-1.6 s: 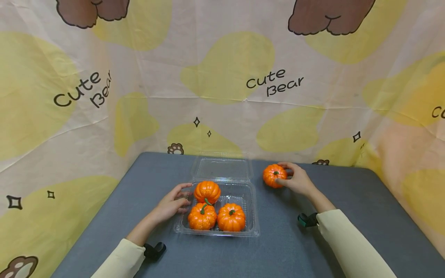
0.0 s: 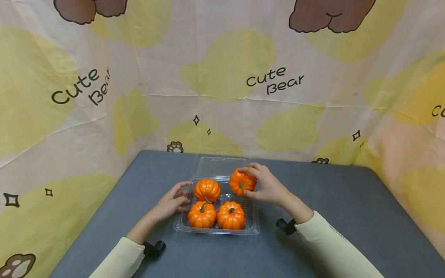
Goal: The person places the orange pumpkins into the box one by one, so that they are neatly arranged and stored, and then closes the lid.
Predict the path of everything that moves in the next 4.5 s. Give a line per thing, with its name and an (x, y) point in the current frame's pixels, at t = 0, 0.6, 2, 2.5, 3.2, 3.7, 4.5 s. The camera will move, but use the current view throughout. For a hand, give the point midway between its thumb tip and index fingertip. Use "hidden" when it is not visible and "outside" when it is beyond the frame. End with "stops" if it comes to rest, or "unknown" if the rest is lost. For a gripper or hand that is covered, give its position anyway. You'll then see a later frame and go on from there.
small orange pumpkin: (243, 182) (239, 187) (234, 191) stops
right hand: (238, 183) (235, 189) (230, 196) (234, 189) (246, 171) stops

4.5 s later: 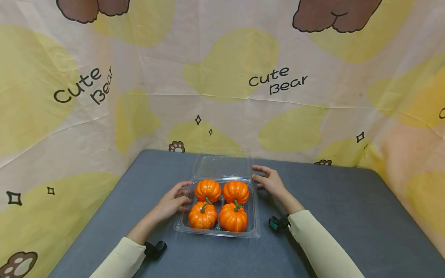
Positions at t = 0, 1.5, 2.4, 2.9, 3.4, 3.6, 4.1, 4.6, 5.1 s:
left hand: (188, 191) (188, 191) (185, 189) (183, 191) (183, 189) (184, 187) (182, 186) (180, 191) (177, 207)
right hand: (250, 172) (254, 161) (257, 168) (256, 176) (258, 178) (261, 178) (257, 187) (255, 198) (256, 207)

